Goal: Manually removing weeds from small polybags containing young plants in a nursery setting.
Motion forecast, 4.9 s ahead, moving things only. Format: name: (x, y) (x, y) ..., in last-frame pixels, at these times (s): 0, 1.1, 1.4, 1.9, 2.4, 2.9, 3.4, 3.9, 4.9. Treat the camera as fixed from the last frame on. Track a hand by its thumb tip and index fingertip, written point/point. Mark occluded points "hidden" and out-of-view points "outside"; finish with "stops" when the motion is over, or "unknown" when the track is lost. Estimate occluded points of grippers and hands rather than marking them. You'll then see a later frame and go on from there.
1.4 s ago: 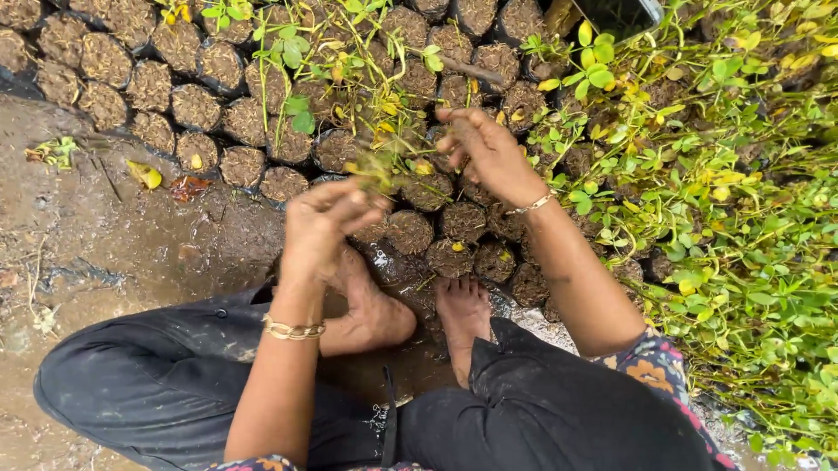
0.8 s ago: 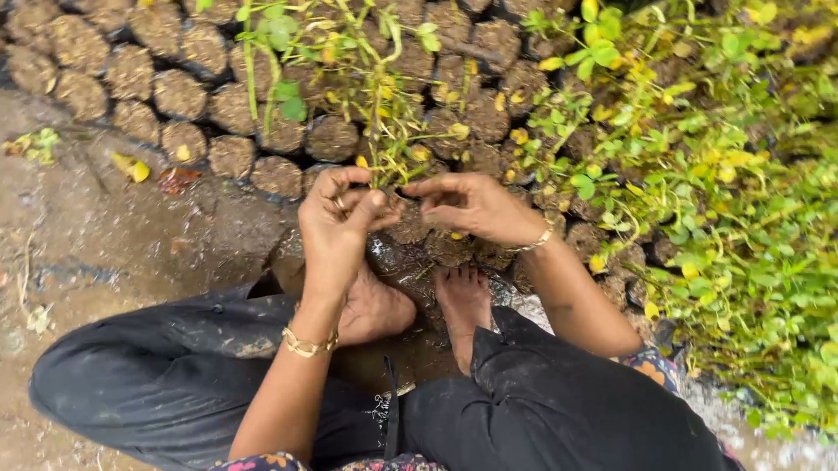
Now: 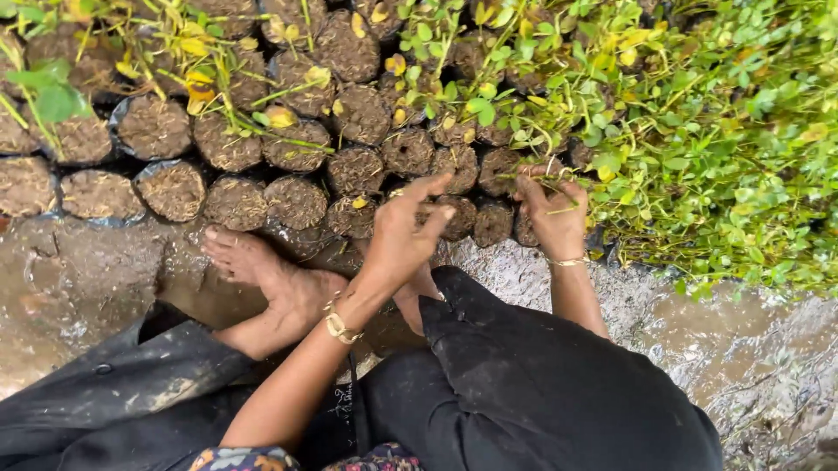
thin green stem cuttings with sparse leaves: (547, 175) (510, 180) hidden hidden hidden hidden hidden hidden hidden
bunch of cuttings with yellow leaves: hidden (214, 93) (181, 86) (85, 128) (234, 158) (137, 164) (81, 129) (191, 128) (519, 198)
left hand: (448, 216)/(448, 177) (233, 116)/(221, 119) (171, 117)/(179, 114) (104, 163)/(113, 154) (239, 190)/(243, 182) (168, 193)/(174, 187) (126, 152)/(131, 158) (196, 158)/(194, 158) (475, 228)/(477, 208)
right hand: (523, 180)/(530, 168) (503, 199)/(519, 168) (425, 140)/(417, 110) (281, 132)/(273, 124) (253, 157)/(260, 154) (152, 15)/(162, 15) (213, 31)/(230, 44) (228, 81)/(238, 87) (497, 206)/(495, 216)

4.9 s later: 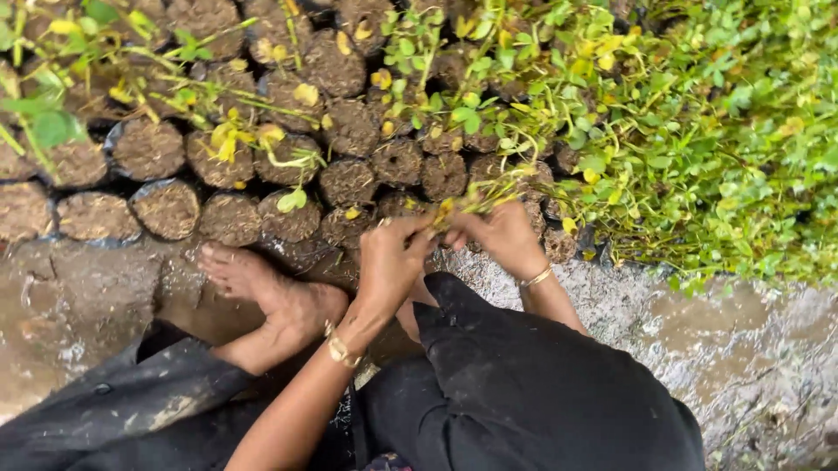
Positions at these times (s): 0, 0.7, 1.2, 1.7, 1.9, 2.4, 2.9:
bunch of cuttings with yellow leaves: (471, 204) (441, 168) (459, 175) hidden hidden hidden hidden
curved cutting with pale green leaves: (299, 178) (299, 178) (300, 162) (250, 173) (257, 160) (214, 154) (106, 195)
leafy green stem cutting: hidden hidden hidden hidden hidden (112, 116) (43, 51)
left hand: (429, 238)/(429, 218) (363, 228)/(361, 198) (226, 204)/(232, 163) (212, 213)/(224, 205) (175, 230)/(187, 215) (198, 235)/(207, 245) (81, 245)/(85, 232)
right hand: (452, 214)/(451, 224) (415, 187)/(446, 180) (459, 216)/(465, 188) (288, 235)/(270, 203) (262, 225)/(265, 230) (193, 215)/(209, 224) (133, 72)/(142, 77)

